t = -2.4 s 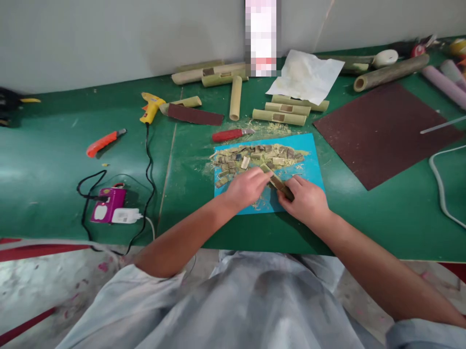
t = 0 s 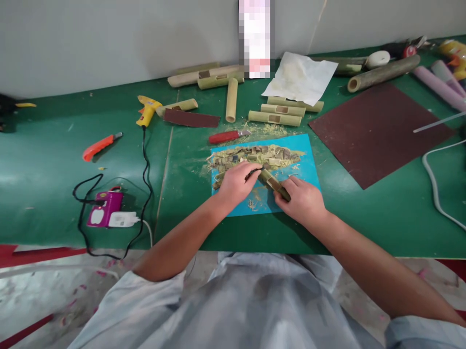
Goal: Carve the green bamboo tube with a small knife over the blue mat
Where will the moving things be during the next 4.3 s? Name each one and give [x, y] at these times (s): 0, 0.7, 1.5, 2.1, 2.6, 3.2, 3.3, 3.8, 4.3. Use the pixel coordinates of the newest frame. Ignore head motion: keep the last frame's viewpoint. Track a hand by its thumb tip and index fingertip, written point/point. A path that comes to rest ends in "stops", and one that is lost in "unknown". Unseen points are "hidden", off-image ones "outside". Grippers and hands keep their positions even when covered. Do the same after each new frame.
small dark knife: [253, 173] [260, 182] [255, 173] [263, 184] [258, 179] [263, 184] hidden hidden hidden
left hand: [260, 170]/[263, 167] [263, 176]/[267, 172] [263, 177]/[267, 173] [264, 181]/[267, 174] [264, 180]/[267, 175] [267, 185]/[271, 177] [267, 187]/[272, 179] [268, 184]/[272, 177] [269, 183]/[272, 176]

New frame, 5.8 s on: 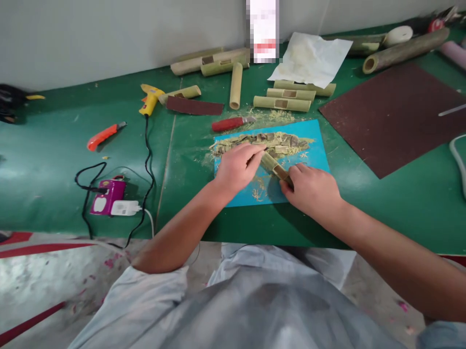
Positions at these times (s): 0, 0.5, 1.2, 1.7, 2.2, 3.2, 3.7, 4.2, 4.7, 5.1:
small dark knife: [255, 156] [257, 157] [256, 162] [250, 159] [253, 153] [251, 168] [251, 172] [256, 172] [264, 165] [260, 166]
left hand: [264, 153]/[269, 149] [262, 156]/[266, 150] [262, 161]/[266, 156] [259, 155]/[265, 153] [254, 144]/[260, 152] [261, 169]/[263, 167] [260, 172]/[264, 170] [261, 173]/[266, 166] [264, 173]/[265, 171] [262, 172]/[266, 166]
right hand: [286, 180]/[291, 181] [279, 175]/[288, 174] [288, 171]/[288, 168] [279, 175]/[280, 168] [280, 173]/[280, 166] [271, 174]/[274, 168] [271, 174]/[274, 170] stops

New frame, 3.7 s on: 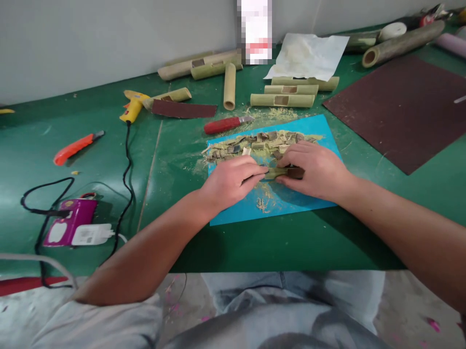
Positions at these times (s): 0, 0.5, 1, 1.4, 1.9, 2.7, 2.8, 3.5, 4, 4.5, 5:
small dark knife: [254, 176] [260, 176] [268, 168] [264, 169] [266, 167] [263, 169] [262, 169] [262, 168] [253, 167] [268, 169] [271, 162]
left hand: [264, 175]/[269, 173] [266, 177]/[270, 169] [270, 176]/[269, 175] [267, 176]/[270, 170] [266, 174]/[269, 171] [265, 175]/[271, 169] [265, 177]/[270, 169] [264, 175]/[270, 167] [258, 162]/[267, 153] [270, 172]/[276, 162] [272, 170]/[276, 162]
right hand: [277, 178]/[280, 173] [277, 177]/[283, 175] [278, 176]/[283, 175] [278, 176]/[284, 175] [278, 175]/[284, 175] [278, 177]/[283, 176] [278, 176]/[282, 176] [278, 173]/[284, 173] [285, 180]/[287, 167] [291, 176]/[299, 174] [284, 178]/[291, 179]

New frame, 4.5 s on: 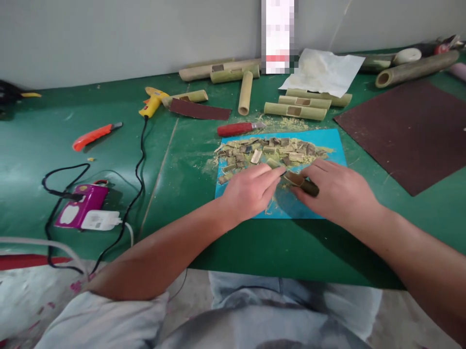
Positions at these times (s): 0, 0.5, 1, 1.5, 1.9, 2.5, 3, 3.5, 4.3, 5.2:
green bamboo tube with a notch: [297, 181] [291, 182] [289, 180] [290, 184] [293, 183] [286, 183] [291, 182] [284, 180] [289, 184] [288, 181]
small dark knife: [275, 175] [278, 169] [277, 170] hidden hidden hidden hidden hidden hidden [269, 169]
left hand: [277, 179]/[283, 169] [279, 177]/[283, 169] [280, 177]/[284, 170] [282, 179]/[286, 172] [281, 179]/[285, 171] [280, 177]/[284, 170] [280, 178]/[285, 169] [280, 176]/[285, 171] [281, 179]/[287, 172] [275, 167]/[284, 161]
right hand: [297, 185]/[305, 184] [290, 186]/[296, 187] [289, 187]/[293, 188] [289, 187]/[293, 189] [289, 187]/[294, 188] [289, 188]/[292, 187] [287, 188]/[292, 187] [288, 187]/[292, 188] [288, 187]/[293, 187] [290, 187]/[298, 187]

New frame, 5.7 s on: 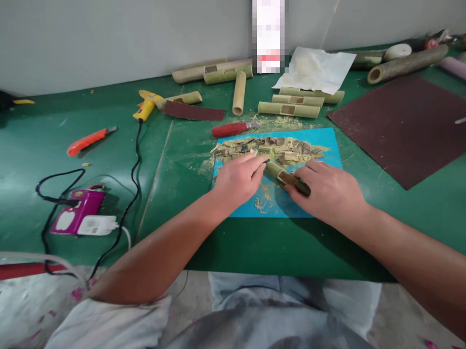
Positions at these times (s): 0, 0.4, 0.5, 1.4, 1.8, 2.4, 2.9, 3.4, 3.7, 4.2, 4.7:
small dark knife: [259, 168] [262, 172] [273, 174] [271, 172] [263, 165] [267, 165] [263, 169] [273, 173] hidden hidden hidden
left hand: [264, 165]/[270, 157] [270, 170]/[275, 163] [274, 173]/[278, 165] [274, 174]/[277, 165] [272, 172]/[276, 164] [269, 170]/[273, 162] [268, 168]/[274, 161] [275, 179]/[281, 168] [275, 176]/[280, 167] stops
right hand: [289, 183]/[300, 186] [289, 185]/[297, 185] [289, 184]/[297, 186] [289, 184]/[297, 187] [287, 185]/[297, 188] [287, 186]/[297, 188] [286, 185]/[296, 186] [286, 185]/[296, 186] [287, 184]/[292, 186] stops

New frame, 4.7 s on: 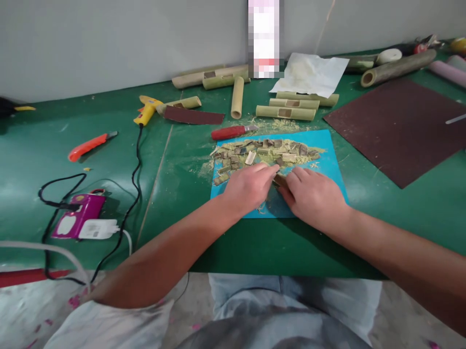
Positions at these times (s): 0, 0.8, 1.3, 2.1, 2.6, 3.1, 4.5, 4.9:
small dark knife: hidden hidden hidden hidden hidden hidden [270, 174] [261, 172]
left hand: [274, 175]/[277, 168] [274, 175]/[278, 168] [274, 175]/[278, 169] [276, 176]/[279, 169] [276, 177]/[280, 168] [275, 177]/[279, 171] [268, 175]/[275, 166] [264, 170]/[270, 161]

